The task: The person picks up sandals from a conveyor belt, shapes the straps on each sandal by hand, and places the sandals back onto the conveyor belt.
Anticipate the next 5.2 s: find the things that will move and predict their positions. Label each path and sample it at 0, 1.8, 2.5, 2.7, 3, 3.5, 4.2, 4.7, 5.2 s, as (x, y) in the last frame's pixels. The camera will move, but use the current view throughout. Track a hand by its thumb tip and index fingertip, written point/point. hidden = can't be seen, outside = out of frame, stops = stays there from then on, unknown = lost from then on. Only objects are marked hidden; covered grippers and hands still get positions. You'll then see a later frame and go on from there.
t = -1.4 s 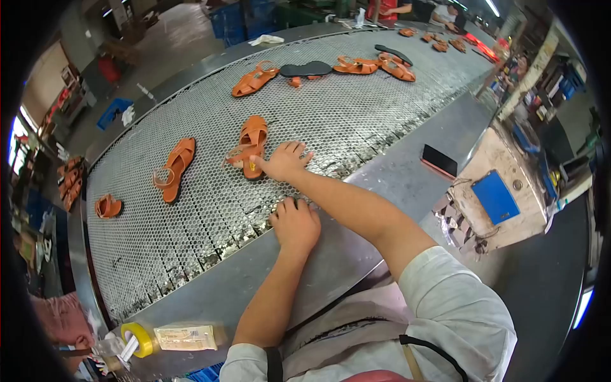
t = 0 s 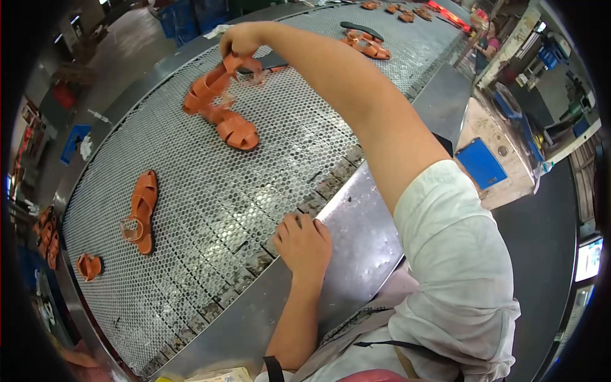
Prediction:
orange-brown strappy sandal: (232, 127) (232, 127) (232, 127) (232, 127) (232, 127) (232, 127) (232, 127) (232, 127) (233, 174)
orange-brown strappy sandal: (212, 84) hidden (318, 81) (318, 154) stops
orange-brown strappy sandal: (267, 63) (267, 63) (267, 63) (267, 63) (268, 69) (341, 107) (370, 114) stops
orange-brown strappy sandal: hidden hidden (345, 60) (322, 31) (261, 84) (394, 132) (458, 220) (441, 218) (321, 144)

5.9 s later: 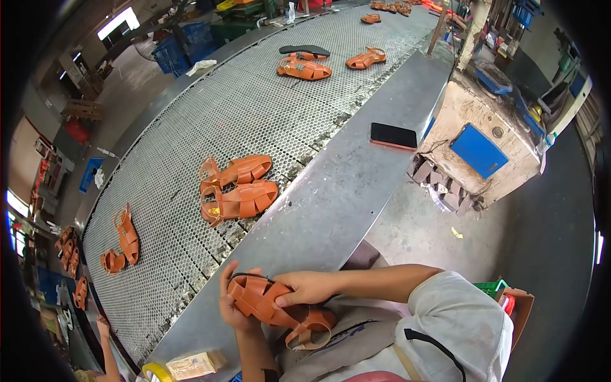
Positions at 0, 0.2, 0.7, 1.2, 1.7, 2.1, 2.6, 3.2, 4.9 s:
orange-brown strappy sandal: (274, 308) (278, 295) (290, 288) (160, 244) (140, 219) stops
orange-brown strappy sandal: (239, 202) (239, 202) (239, 202) (223, 209) (255, 289) (274, 281) (280, 275) (283, 266) (156, 211)
left hand: (229, 290)/(238, 266) (255, 281)/(251, 265) (264, 265)/(260, 258) (152, 274)/(164, 261) (206, 275)/(234, 257) (246, 269)/(254, 256) (258, 254)/(259, 246) (255, 251)/(264, 246) (162, 218)/(169, 204)
right hand: (276, 298)/(273, 294) (278, 288)/(280, 278) (271, 270)/(276, 263) (237, 206)/(240, 179) (244, 269)/(219, 240) (279, 278)/(264, 247) (268, 259)/(281, 245) (281, 244)/(284, 235) (290, 224)/(285, 228)

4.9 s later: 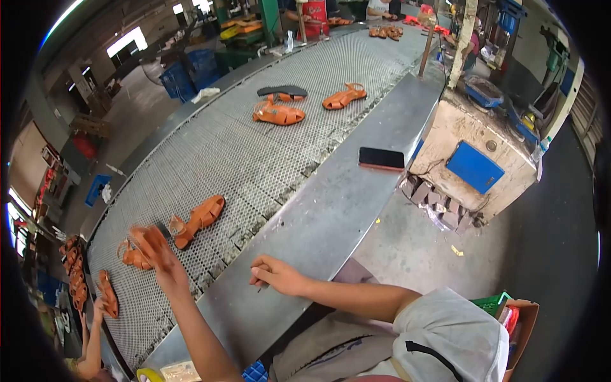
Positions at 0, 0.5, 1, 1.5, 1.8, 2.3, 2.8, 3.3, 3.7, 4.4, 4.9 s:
orange-brown strappy sandal: (153, 246) (121, 226) stops
orange-brown strappy sandal: (199, 221) (214, 217) (272, 261) (292, 308) (296, 304) (300, 312) (305, 316) (290, 317) (299, 304) (311, 298) (309, 281)
left hand: (156, 257)/(162, 244) (205, 232)/(195, 225) (276, 292)/(272, 285) (256, 285)/(258, 276) (264, 283)/(265, 273) (282, 293)/(277, 283) (286, 298)/(281, 295) (281, 299)/(276, 298) (287, 290)/(279, 291) (282, 283)/(282, 278) (288, 275)/(284, 274)
right hand: (255, 269)/(253, 270) (254, 282)/(255, 278) (275, 239)/(256, 246) (276, 283)/(267, 293) (272, 285)/(271, 282) (273, 268)/(269, 271) (290, 272)/(294, 275) (287, 297)/(287, 285) (294, 287)/(296, 276) (292, 279)/(300, 268) (295, 274)/(305, 265)

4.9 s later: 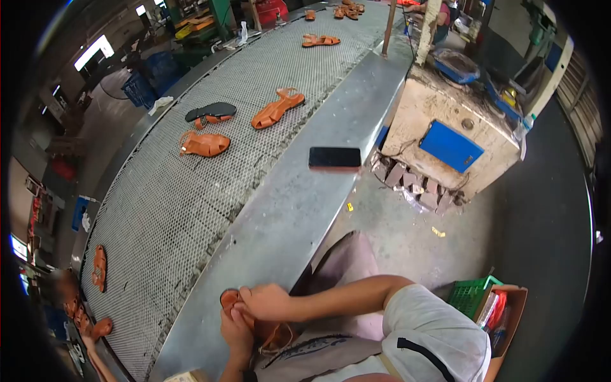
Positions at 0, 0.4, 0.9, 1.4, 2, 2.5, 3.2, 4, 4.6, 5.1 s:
orange-brown strappy sandal: (250, 317) (255, 299) (151, 257) (147, 245) stops
orange-brown strappy sandal: (204, 144) (204, 144) (204, 144) (197, 140) (252, 96) (318, 12) (322, 56) (302, 51) (191, 173) (148, 194)
orange-brown strappy sandal: (210, 113) (210, 113) (210, 113) (210, 113) (210, 113) (210, 113) (210, 113) (210, 113) (210, 113) (198, 110)
orange-brown strappy sandal: (277, 110) (277, 110) (277, 110) (277, 110) (277, 110) (277, 110) (277, 110) (277, 110) (265, 113) (276, 112)
left hand: (233, 309)/(233, 305) (224, 297)/(231, 298) (143, 271)/(152, 266) (216, 131)/(195, 150) (238, 91)/(227, 85) outside (276, 14)/(276, 20) (247, 11)/(289, 20) (187, 136)/(202, 139) (225, 107)/(203, 113)
right hand: (240, 307)/(250, 296) (267, 284)/(267, 273) (382, 187)/(388, 184) (347, 140)/(351, 140) (290, 40)/(282, 35) outside/(307, 5) (300, 24)/(301, 32) outside/(280, 9) (283, 91)/(269, 88) (288, 92)/(283, 92)

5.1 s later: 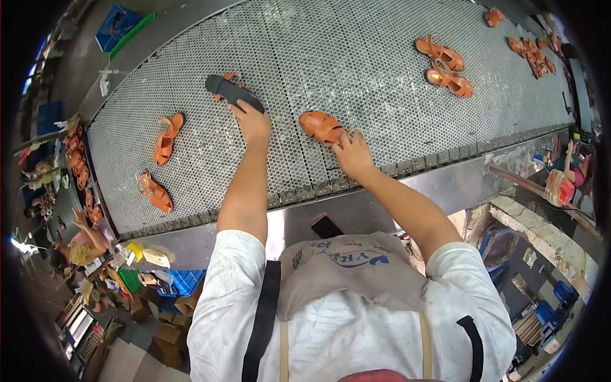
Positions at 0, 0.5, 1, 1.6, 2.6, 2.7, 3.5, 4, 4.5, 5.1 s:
orange-brown strappy sandal: (234, 94) (299, 225) (341, 318) (353, 304) (337, 305) (336, 294) (166, 142) (141, 166) stops
orange-brown strappy sandal: (327, 130) (356, 122) (356, 122) (356, 122) (356, 122) (356, 122) (348, 131) (319, 195) (355, 241) (365, 311)
left hand: (267, 110)/(238, 101) (233, 235)/(243, 218) (296, 331)/(306, 315) (325, 336)/(324, 313) (344, 311)/(334, 300) (339, 298)/(327, 292) (201, 200)/(207, 195) (292, 181)/(311, 175) (341, 272)/(352, 249) outside/(388, 381)
right hand: (341, 154)/(340, 144) (366, 217)/(369, 202) (335, 327)/(343, 315) (353, 314)/(357, 301) (355, 310)/(352, 299) (351, 297)/(351, 290) (357, 167)/(362, 159) (342, 261)/(349, 252) (377, 281)/(380, 253) (391, 354)/(368, 334)

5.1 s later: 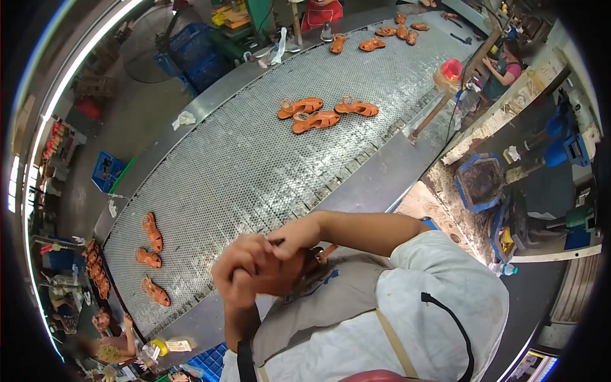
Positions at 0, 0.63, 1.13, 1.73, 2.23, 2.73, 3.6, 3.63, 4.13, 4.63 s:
orange-brown strappy sandal: (282, 267) (280, 239) (308, 215) (203, 195) stops
orange-brown strappy sandal: (300, 107) (300, 107) (300, 107) (300, 107) (296, 122) (315, 167) (315, 173) (316, 171) (332, 170) (393, 167)
orange-brown strappy sandal: (316, 121) (316, 121) (316, 121) (316, 121) (322, 121) (348, 147) (361, 153) stops
left hand: (238, 272)/(251, 270) (242, 237)/(257, 217) (302, 223)/(308, 228) (226, 210)/(234, 217) (278, 219)/(280, 222) (284, 230)/(285, 234) (324, 196)/(315, 183) (325, 194)/(316, 183) (330, 172)/(327, 181) (354, 190)/(337, 173)
right hand: (275, 265)/(265, 266) (284, 214)/(264, 218) (298, 161)/(293, 175) (293, 128)/(290, 117) (305, 145)/(295, 135) (333, 191)/(330, 189) (385, 216)/(385, 215) (388, 215)/(389, 214) (382, 191)/(380, 202) (402, 158)/(385, 170)

